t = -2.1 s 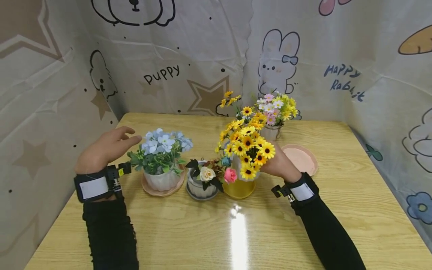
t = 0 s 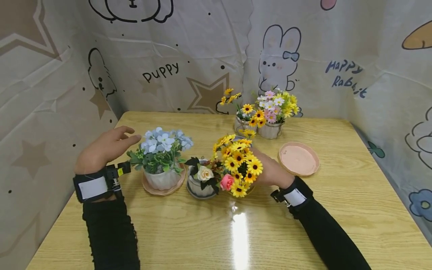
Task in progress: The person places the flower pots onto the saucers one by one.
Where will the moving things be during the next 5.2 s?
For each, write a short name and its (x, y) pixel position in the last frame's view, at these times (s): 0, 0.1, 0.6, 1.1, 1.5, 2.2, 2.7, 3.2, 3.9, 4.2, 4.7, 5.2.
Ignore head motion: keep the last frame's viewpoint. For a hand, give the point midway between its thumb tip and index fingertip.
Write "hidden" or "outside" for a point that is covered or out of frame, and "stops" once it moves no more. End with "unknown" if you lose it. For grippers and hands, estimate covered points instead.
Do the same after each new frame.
pink saucer: (299, 159) (299, 159) (299, 159) (299, 159) (299, 159) (297, 158) (296, 157) (288, 157) (283, 167) (282, 170) (278, 177) (278, 179)
right hand: (233, 165) (235, 167) (266, 151) (282, 150) (277, 153) (278, 155) (277, 153) (269, 153) (263, 165) (262, 170) (259, 177) (259, 179)

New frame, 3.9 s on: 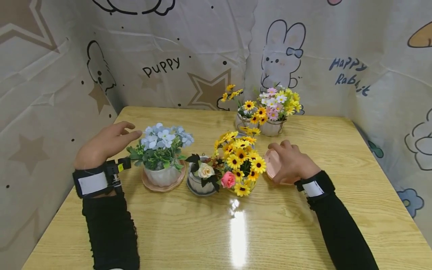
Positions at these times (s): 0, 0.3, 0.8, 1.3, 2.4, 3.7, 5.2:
pink saucer: (284, 165) (283, 168) (279, 176) (279, 177) (279, 182) stops
pot of pink, white and yellow daisies: (276, 111) (276, 111) (276, 111) (276, 111) (276, 111) (276, 110) (284, 107)
right hand: (264, 163) (263, 168) (259, 175) (260, 177) (284, 130) (264, 113) (269, 110)

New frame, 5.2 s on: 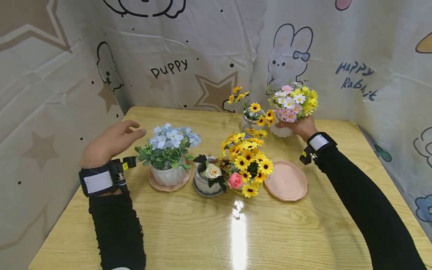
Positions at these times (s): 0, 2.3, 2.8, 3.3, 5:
pot of pink, white and yellow daisies: (290, 110) hidden (295, 167) stops
left hand: (139, 128) (131, 131) (132, 131) (133, 131) (128, 131)

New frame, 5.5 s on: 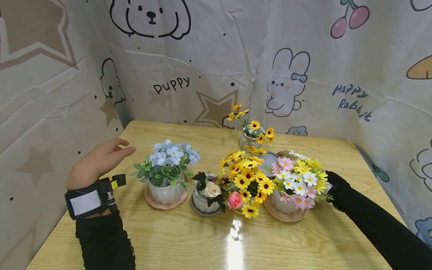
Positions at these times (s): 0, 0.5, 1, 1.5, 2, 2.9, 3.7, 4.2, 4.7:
blue-gray saucer: hidden hidden (312, 166) (327, 182) (332, 198) (330, 205) stops

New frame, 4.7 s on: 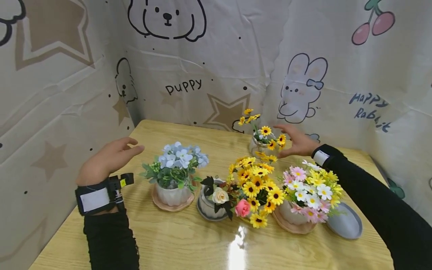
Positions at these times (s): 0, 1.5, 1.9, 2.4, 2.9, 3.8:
small pot of sparse sunflowers: (263, 141) (264, 141) (279, 137) (302, 141) (329, 152) (365, 184)
right hand: (268, 141) (254, 138) (269, 135) (290, 138) (314, 149) (346, 180)

